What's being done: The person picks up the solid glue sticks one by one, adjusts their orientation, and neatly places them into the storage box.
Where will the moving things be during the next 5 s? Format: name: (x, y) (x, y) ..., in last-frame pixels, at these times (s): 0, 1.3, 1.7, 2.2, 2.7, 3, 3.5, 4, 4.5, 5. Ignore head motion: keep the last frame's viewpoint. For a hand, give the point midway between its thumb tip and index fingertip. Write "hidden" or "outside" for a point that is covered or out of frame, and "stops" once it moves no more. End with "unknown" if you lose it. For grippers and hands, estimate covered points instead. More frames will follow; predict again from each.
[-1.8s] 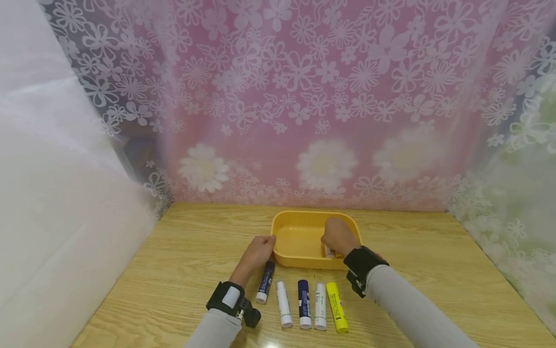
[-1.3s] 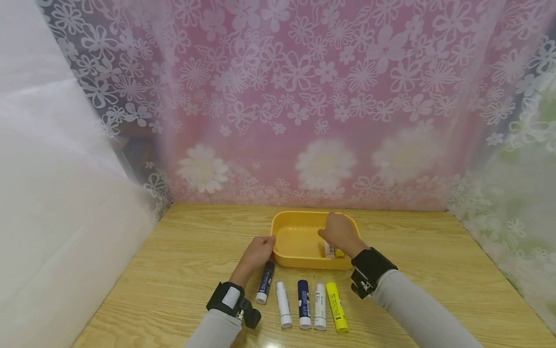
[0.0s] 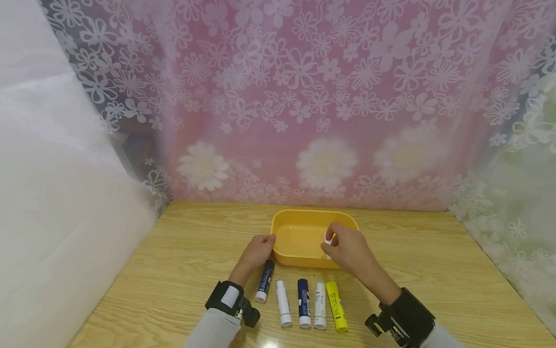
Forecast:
yellow glue stick: (337, 305) (337, 305) (337, 305) (336, 305) (341, 300) (344, 297) stops
right hand: (329, 243) (336, 292) (335, 296) (336, 297) (338, 295) (338, 292) (339, 292) (339, 291) (339, 291) (340, 287)

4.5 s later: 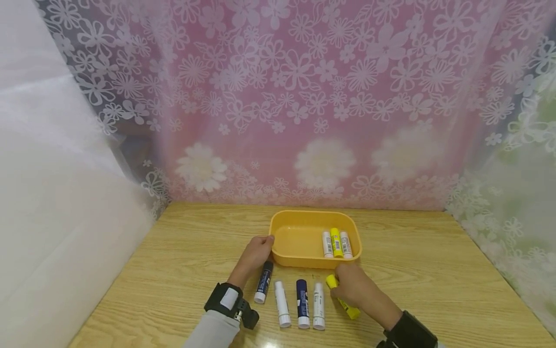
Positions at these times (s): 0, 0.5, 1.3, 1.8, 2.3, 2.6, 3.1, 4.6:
yellow glue stick: (343, 297) (344, 293) (343, 287) (344, 285) (344, 280) (342, 274) (343, 268) (340, 234)
right hand: (337, 291) (338, 287) (337, 279) (337, 278) (337, 272) (336, 267) (338, 261) (337, 226)

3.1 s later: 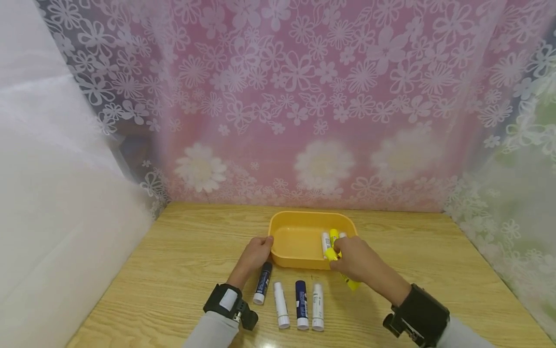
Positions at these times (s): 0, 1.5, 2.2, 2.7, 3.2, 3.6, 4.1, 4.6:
yellow glue stick: (342, 269) (340, 235) (325, 220) (326, 224) (323, 236) (321, 239) stops
right hand: (337, 262) (337, 227) (322, 216) (324, 221) (322, 225) (323, 235) stops

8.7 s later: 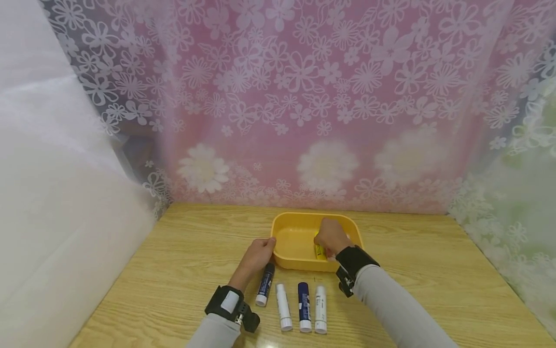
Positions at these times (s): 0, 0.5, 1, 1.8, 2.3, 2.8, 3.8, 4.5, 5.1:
right hand: (324, 241) (324, 241) (324, 242) (326, 233) (336, 217) (350, 212) (360, 238) (363, 241) (364, 243)

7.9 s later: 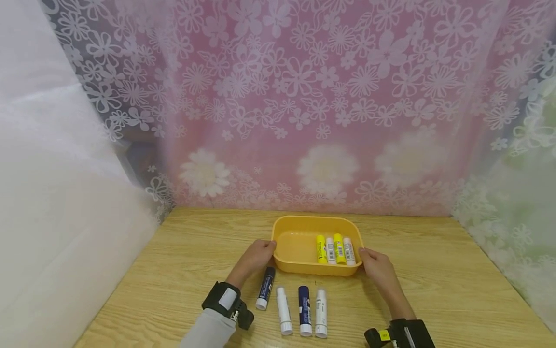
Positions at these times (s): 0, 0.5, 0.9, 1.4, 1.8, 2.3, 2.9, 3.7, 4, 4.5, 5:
left hand: (280, 247) (279, 248) (277, 248) (268, 249) (268, 256) (273, 270) (274, 279) stops

